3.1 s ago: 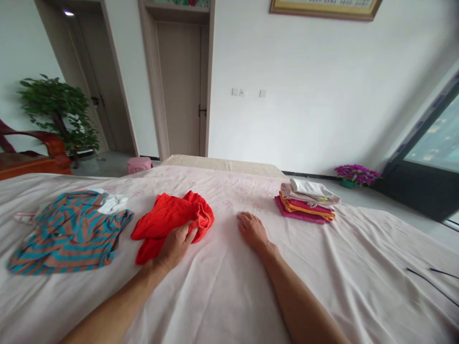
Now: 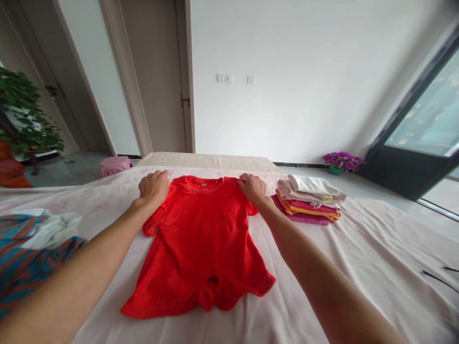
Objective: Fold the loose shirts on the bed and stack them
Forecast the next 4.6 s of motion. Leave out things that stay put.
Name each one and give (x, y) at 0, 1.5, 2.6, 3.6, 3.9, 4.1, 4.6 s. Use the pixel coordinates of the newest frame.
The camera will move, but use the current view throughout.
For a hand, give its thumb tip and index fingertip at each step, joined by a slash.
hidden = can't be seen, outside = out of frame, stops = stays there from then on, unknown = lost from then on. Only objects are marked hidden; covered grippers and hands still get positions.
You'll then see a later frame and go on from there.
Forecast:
red short-sleeved garment: (204, 239) (201, 241) (202, 242) (201, 244) (200, 245) stops
left hand: (173, 182)/(173, 178) (176, 281)/(192, 265) (191, 269)/(186, 283) (206, 292)/(213, 289) (210, 300)/(219, 291) (211, 295)/(218, 291) (206, 310)/(211, 289)
right hand: (240, 182)/(241, 180) (260, 289)/(238, 278) (231, 269)/(222, 260) (233, 256)/(231, 250) (234, 258)/(232, 249) (237, 253)/(235, 246) (239, 264)/(232, 262)

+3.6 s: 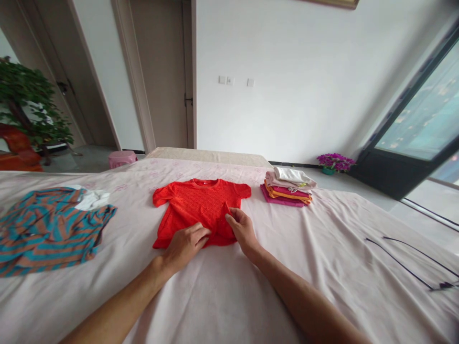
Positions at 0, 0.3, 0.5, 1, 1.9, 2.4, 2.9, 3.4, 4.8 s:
red short-sleeved garment: (203, 208) (202, 209) (202, 209) (202, 209) (203, 211) (203, 212) (201, 213) (200, 215) (196, 220)
left hand: (206, 237)/(211, 237) (209, 241)/(215, 238) (209, 238)/(214, 239) (206, 245)/(210, 233) (209, 248)/(211, 242) (188, 248)/(197, 232) (144, 245)/(150, 244) (175, 229)/(177, 226) (158, 187)/(154, 184)
right hand: (225, 215)/(224, 214) (226, 217)/(225, 213) (228, 215)/(227, 212) (229, 219)/(224, 220) (260, 246)/(253, 241) (246, 250)/(241, 248) (249, 243)/(236, 240) (227, 235)/(220, 231) (214, 213)/(211, 203)

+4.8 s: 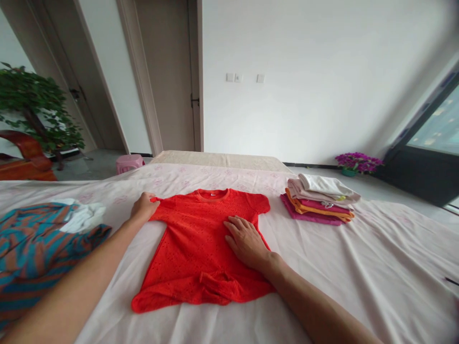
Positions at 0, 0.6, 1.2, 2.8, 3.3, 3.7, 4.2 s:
red short-sleeved garment: (205, 243) (205, 243) (208, 241) (207, 243) (211, 241) (215, 240) (216, 241)
left hand: (160, 200)/(156, 196) (193, 206)/(195, 200) (163, 278)/(164, 270) (166, 208)/(163, 203) (184, 207)/(188, 200) (205, 224)/(202, 211) (205, 222)/(199, 207)
right hand: (227, 237)/(223, 223) (227, 237)/(224, 222) (228, 237)/(226, 221) (233, 236)/(230, 219) (248, 216)/(242, 211) (265, 200)/(270, 198) (270, 194)/(270, 191)

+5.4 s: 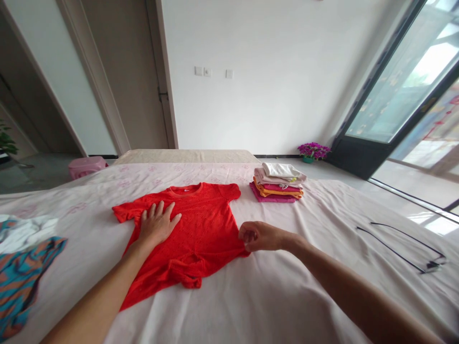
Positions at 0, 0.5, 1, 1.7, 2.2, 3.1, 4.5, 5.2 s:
left hand: (178, 215)/(172, 203) (178, 218)/(174, 205) (147, 299)/(157, 282) (134, 301)/(151, 283) (117, 297)/(149, 275) (109, 314)/(133, 309) (162, 243)/(157, 251) (198, 270)/(205, 271)
right hand: (249, 249)/(242, 243) (259, 256)/(252, 254) (233, 267)/(231, 269) (221, 293)/(209, 284) (198, 296)/(196, 290) (219, 258)/(208, 268) (192, 282)/(184, 275) (220, 234)/(212, 232)

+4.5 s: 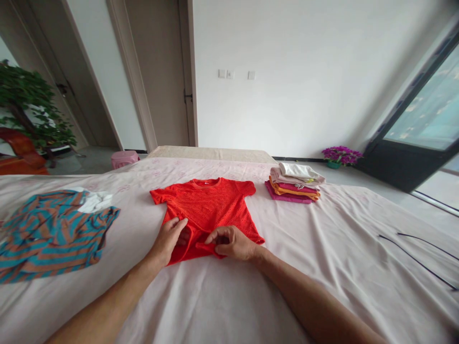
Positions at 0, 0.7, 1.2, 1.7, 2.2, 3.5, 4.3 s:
left hand: (190, 219)/(185, 226) (217, 243)/(222, 246) (207, 240)/(210, 241) (197, 233)/(193, 216) (196, 233)/(193, 216) (198, 192)/(195, 186) (199, 200)/(192, 191)
right hand: (212, 251)/(206, 246) (236, 221)/(228, 218) (232, 236)/(228, 237) (228, 228)/(235, 210) (234, 221)/(244, 207) (217, 190)/(219, 183) (214, 192)/(221, 183)

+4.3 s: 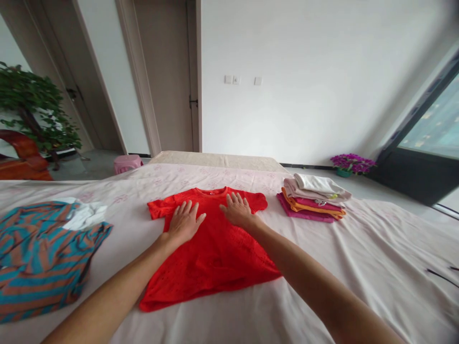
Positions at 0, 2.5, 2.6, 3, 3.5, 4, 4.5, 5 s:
red short-sleeved garment: (209, 243) (208, 244) (209, 244) (225, 239) (228, 240) stops
left hand: (203, 216)/(196, 205) (176, 242)/(173, 225) (174, 253)/(174, 231) (203, 258)/(204, 234) (214, 243)/(219, 228) (220, 256)/(224, 236) (220, 256)/(225, 236) (227, 266)/(231, 241)
right hand: (220, 206)/(228, 196) (194, 198)/(195, 200) (195, 193)/(196, 196) (212, 187)/(214, 190) unknown

